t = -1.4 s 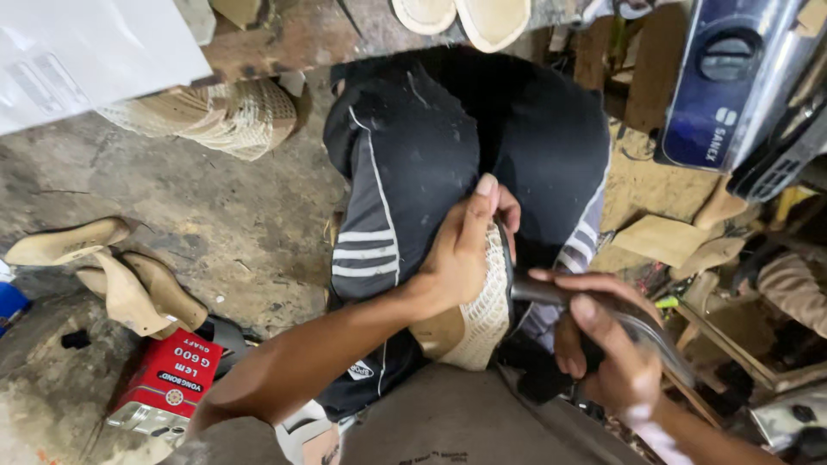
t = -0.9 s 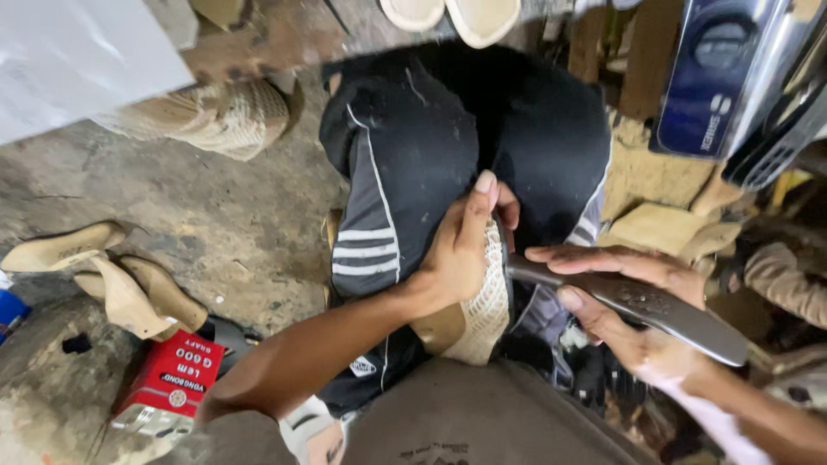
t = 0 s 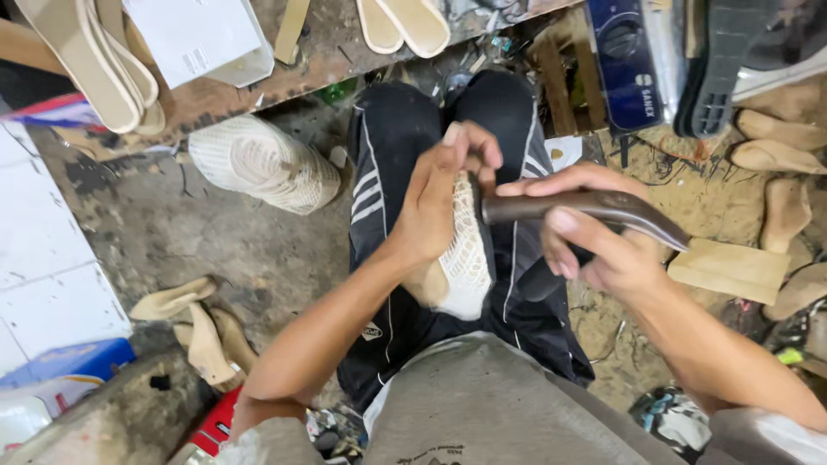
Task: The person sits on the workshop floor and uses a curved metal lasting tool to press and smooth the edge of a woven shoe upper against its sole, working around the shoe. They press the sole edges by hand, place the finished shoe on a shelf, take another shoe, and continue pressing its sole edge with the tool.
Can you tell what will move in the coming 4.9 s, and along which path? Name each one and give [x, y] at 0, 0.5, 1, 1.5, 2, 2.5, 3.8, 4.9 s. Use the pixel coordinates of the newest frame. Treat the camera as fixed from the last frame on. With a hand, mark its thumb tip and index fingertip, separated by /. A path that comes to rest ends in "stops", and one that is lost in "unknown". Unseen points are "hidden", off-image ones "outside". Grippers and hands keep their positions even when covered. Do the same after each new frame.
cream woven shoe with black sole on a wooden last: [463, 245] [522, 217] [527, 261] [530, 271] [524, 262] [513, 288] [458, 196] [463, 187]
curved metal lasting hammer with black handle: [581, 211] [620, 268] [674, 373] [697, 375] [701, 368] [600, 321] [588, 334] [603, 313]
left hand: [450, 137]/[491, 168] [531, 106]/[586, 132] [552, 190]/[568, 229] [548, 201]/[561, 243] [540, 198]/[555, 240] [524, 230]/[562, 241] [473, 221]/[471, 205] [483, 238]/[469, 208]
right hand: [565, 219]/[544, 196] [627, 286]/[616, 243] [608, 343]/[610, 319] [624, 348]/[616, 310] [616, 347]/[606, 305] [610, 341]/[597, 297] [570, 334]/[555, 311] [571, 306]/[559, 288]

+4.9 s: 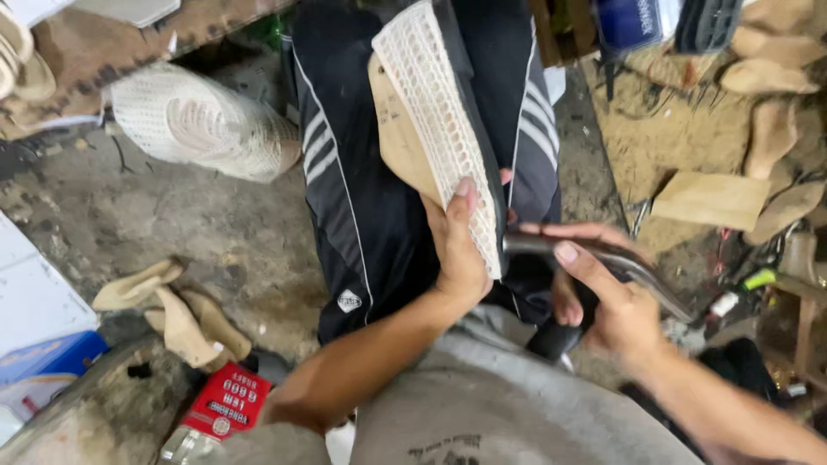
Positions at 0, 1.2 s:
curved metal lasting hammer with black handle: [601, 258] [608, 213]
left hand: [464, 187]/[446, 153] [471, 205]/[451, 164]
right hand: [565, 253]/[551, 234] [557, 214]/[551, 202]

